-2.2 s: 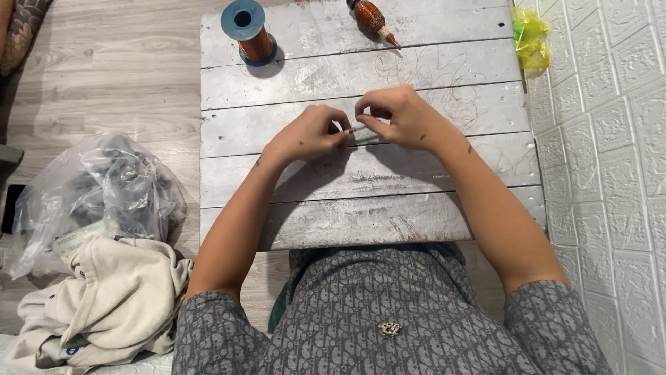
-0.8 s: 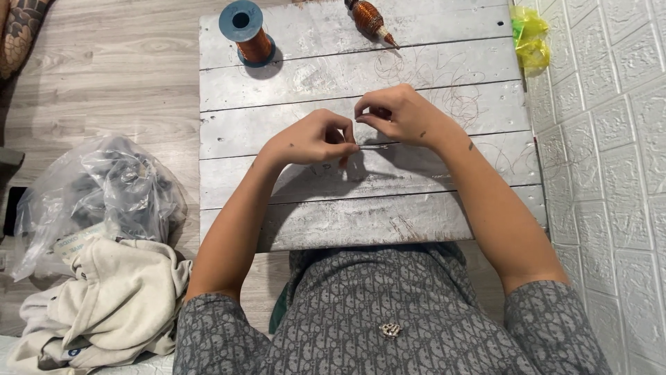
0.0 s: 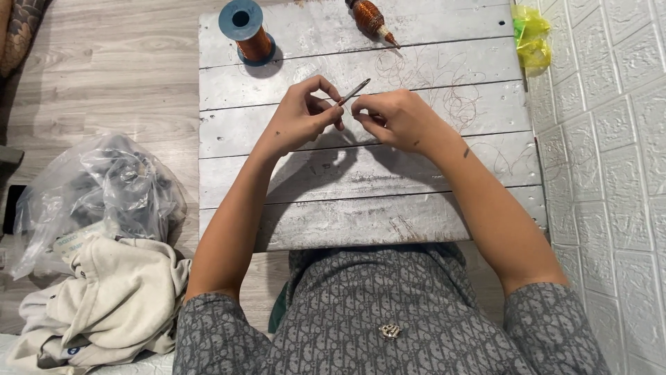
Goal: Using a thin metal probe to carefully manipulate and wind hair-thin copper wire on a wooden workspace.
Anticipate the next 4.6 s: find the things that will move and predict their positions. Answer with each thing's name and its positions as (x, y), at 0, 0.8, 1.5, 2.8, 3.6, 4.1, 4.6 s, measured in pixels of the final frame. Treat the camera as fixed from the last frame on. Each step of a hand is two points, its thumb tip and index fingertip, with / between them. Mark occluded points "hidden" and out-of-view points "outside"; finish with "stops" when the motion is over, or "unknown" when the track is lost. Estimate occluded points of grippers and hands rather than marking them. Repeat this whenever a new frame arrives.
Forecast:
thin metal probe: (351, 94) (350, 116) (279, 38) (329, 81) (350, 109) (354, 127) (349, 95)
loose tangled strand of thin copper wire: (431, 89) (431, 88) (404, 78) (402, 82) (398, 82) (395, 84) (376, 86)
left hand: (343, 109)/(340, 101) (343, 116)/(345, 108) (286, 56)/(288, 66) (329, 98)/(326, 100) (342, 125)/(340, 119) (347, 132)/(347, 135) (343, 108)/(341, 102)
right hand: (363, 115)/(352, 111) (360, 119)/(356, 116) (388, 80)/(365, 71) (357, 106)/(357, 88) (353, 114)/(359, 114) (355, 120)/(358, 121) (360, 113)/(356, 111)

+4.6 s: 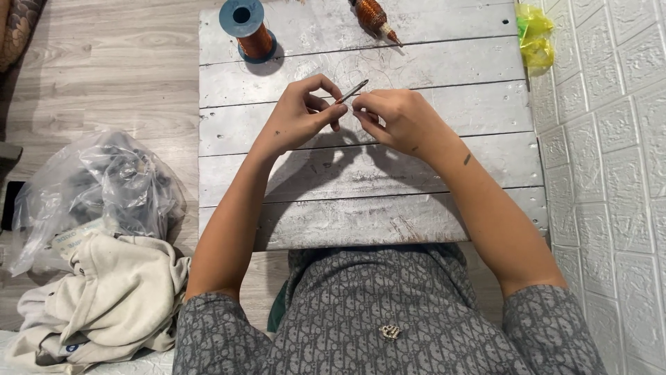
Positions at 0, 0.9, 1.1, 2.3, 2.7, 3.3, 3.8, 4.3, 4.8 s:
thin metal probe: (350, 94) (331, 71) (323, 65) (307, 57) (301, 53) (313, 60) (325, 66) (329, 67) (320, 62)
loose tangled strand of thin copper wire: (377, 85) (367, 84) (364, 81) (357, 71) (360, 74) (356, 76) (359, 77) (362, 81) (366, 79)
left hand: (344, 107)/(342, 101) (331, 86)/(333, 86) (325, 82)/(324, 80) (311, 75)/(312, 72) (306, 70)/(307, 67) (316, 78)/(317, 76) (327, 83)/(327, 81) (330, 85)/(330, 84) (321, 81)/(322, 79)
right hand: (360, 112)/(357, 110) (369, 100)/(362, 83) (377, 93)/(367, 73) (385, 89)/(383, 47) (404, 77)/(392, 60) (384, 92)/(383, 70) (363, 105)/(364, 93) (370, 91)/(370, 91) (381, 77)/(378, 82)

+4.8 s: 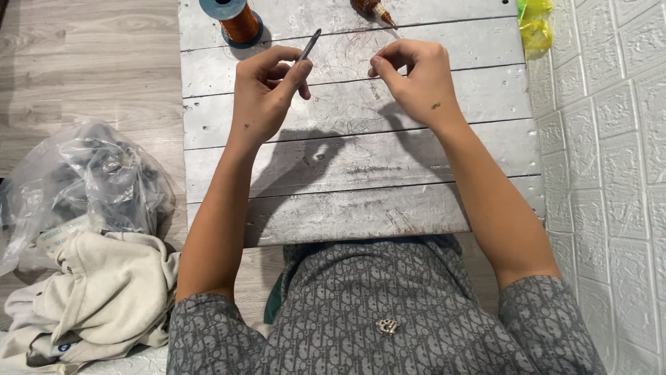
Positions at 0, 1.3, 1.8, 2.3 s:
thin metal probe: (309, 47) (296, 43) (304, 46) (286, 34)
loose tangled strand of thin copper wire: (359, 65) (341, 76) (348, 71) (355, 70)
left hand: (311, 67)/(311, 65) (300, 65)/(301, 61) (307, 68)/(307, 66) (291, 55)/(293, 49)
right hand: (375, 62)/(372, 68) (368, 89)/(359, 38) (365, 80)/(358, 75) (372, 73)/(374, 74)

